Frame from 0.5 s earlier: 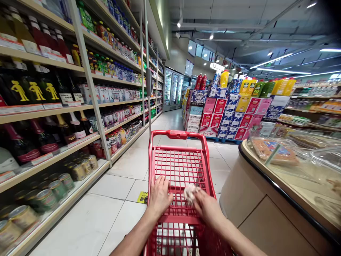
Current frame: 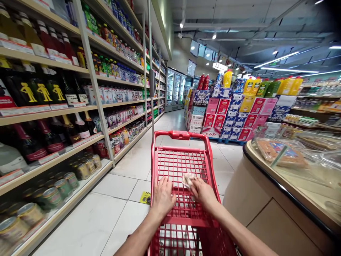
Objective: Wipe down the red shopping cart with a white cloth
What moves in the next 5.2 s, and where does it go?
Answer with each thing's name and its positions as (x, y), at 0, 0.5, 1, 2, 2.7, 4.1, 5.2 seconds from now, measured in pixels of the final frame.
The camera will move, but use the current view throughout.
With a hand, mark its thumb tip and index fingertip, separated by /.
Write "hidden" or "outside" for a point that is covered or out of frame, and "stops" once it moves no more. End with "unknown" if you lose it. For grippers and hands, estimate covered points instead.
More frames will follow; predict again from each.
white cloth: (188, 181) (176, 165) (177, 169) (179, 178) (189, 176) hidden (183, 181)
left hand: (173, 194)/(174, 187) (173, 195)/(173, 189) (173, 198)/(171, 189) (173, 195)/(173, 186) (173, 195)/(173, 176) (168, 192)/(170, 182) (170, 184)/(173, 172)
right hand: (193, 184)/(190, 183) (176, 167)/(174, 167) unknown

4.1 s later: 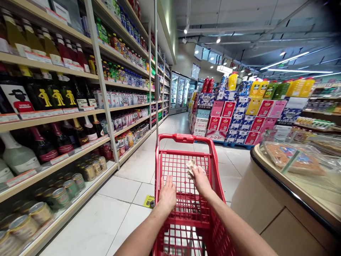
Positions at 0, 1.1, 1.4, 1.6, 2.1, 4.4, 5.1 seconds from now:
white cloth: hidden (188, 185) (191, 170) (187, 189) (186, 190) hidden (186, 175)
left hand: (173, 196)/(175, 186) (175, 188)/(178, 176) (182, 194)/(180, 177) (180, 200)/(180, 178) (175, 195)/(179, 177) (170, 190)/(177, 178) (170, 191)/(177, 178)

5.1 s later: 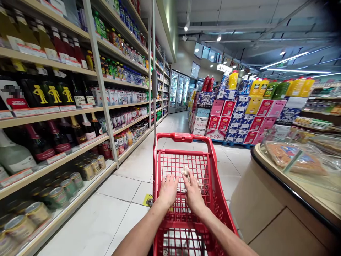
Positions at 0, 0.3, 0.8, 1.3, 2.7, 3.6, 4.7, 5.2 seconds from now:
white cloth: (187, 174) (189, 174) (185, 187) (174, 147) (193, 156) (183, 162) (198, 163) (199, 170)
right hand: (192, 189)/(185, 173) (188, 183)/(183, 171) (188, 201)/(176, 191) (181, 156)/(175, 149) (193, 162)/(190, 155) (193, 170)/(184, 162) (201, 171)/(194, 162) (204, 181)/(195, 170)

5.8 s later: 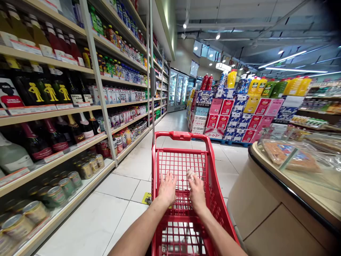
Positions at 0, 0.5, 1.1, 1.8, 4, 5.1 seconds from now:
red shopping cart: (185, 198) (185, 189) (185, 181) (186, 181) (192, 217) (197, 204)
white cloth: (190, 174) (184, 167) (194, 144) (198, 149) (186, 193) (205, 242)
left hand: (175, 195)/(177, 176) (175, 172)/(176, 159) (170, 159)/(174, 148) (173, 160)/(176, 147) (184, 181)/(185, 182) (185, 247)/(190, 234)
right hand: (197, 188)/(187, 178) (192, 175)/(182, 168) (195, 150)/(189, 146) (199, 151)/(194, 146) (191, 186)/(189, 180) (205, 252)/(197, 241)

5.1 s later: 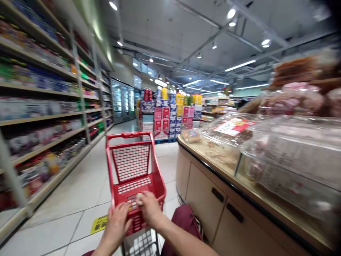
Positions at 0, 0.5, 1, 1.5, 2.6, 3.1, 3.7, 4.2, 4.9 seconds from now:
red shopping cart: (134, 181) (137, 160) (139, 161) (138, 171) (133, 179) (127, 178) (129, 177) (131, 174) (131, 174)
white cloth: (140, 199) (147, 181) (152, 167) (141, 190) (142, 195) (132, 199) (153, 187) (140, 192) (148, 188)
left hand: (130, 216)/(134, 207) (140, 183)/(143, 184) (127, 186)/(131, 180) (128, 194)/(126, 197) (129, 203)/(128, 205) (123, 205)/(128, 201) (118, 210)/(126, 200) (115, 215)/(123, 195) (113, 215)/(122, 195)
right hand: (140, 205)/(134, 202) (150, 174)/(150, 175) (153, 174)/(153, 165) (146, 193)/(140, 188) (148, 199)/(143, 192) (141, 201)/(135, 195) (151, 192)/(147, 185) (144, 196)/(140, 187) (148, 193)/(144, 185)

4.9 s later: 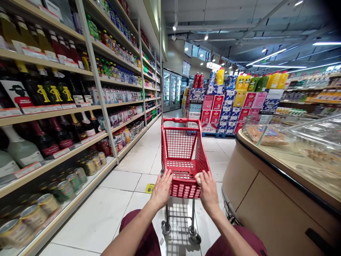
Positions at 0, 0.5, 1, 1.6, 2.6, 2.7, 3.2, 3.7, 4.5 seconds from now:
red shopping cart: (183, 159) (184, 158) (183, 158) (181, 157) (177, 156) stops
white cloth: (199, 178) (193, 181) (192, 181) (170, 176) (182, 176) (185, 176) (179, 176) (169, 174) (176, 174)
left hand: (166, 189)/(173, 174) (188, 184)/(191, 176) (185, 181)/(190, 175) (170, 178)/(175, 173) (180, 180)/(184, 174) (182, 179)/(186, 175) (176, 179)/(181, 174) (169, 177)/(175, 171) (172, 177)/(177, 173)
right hand: (198, 183)/(194, 173) (199, 180)/(199, 170) (201, 182)/(201, 171) (197, 183)/(197, 171) (193, 180)/(193, 169) (193, 179)/(193, 168) (189, 183)/(189, 171) (187, 186)/(186, 173) (187, 183)/(187, 172)

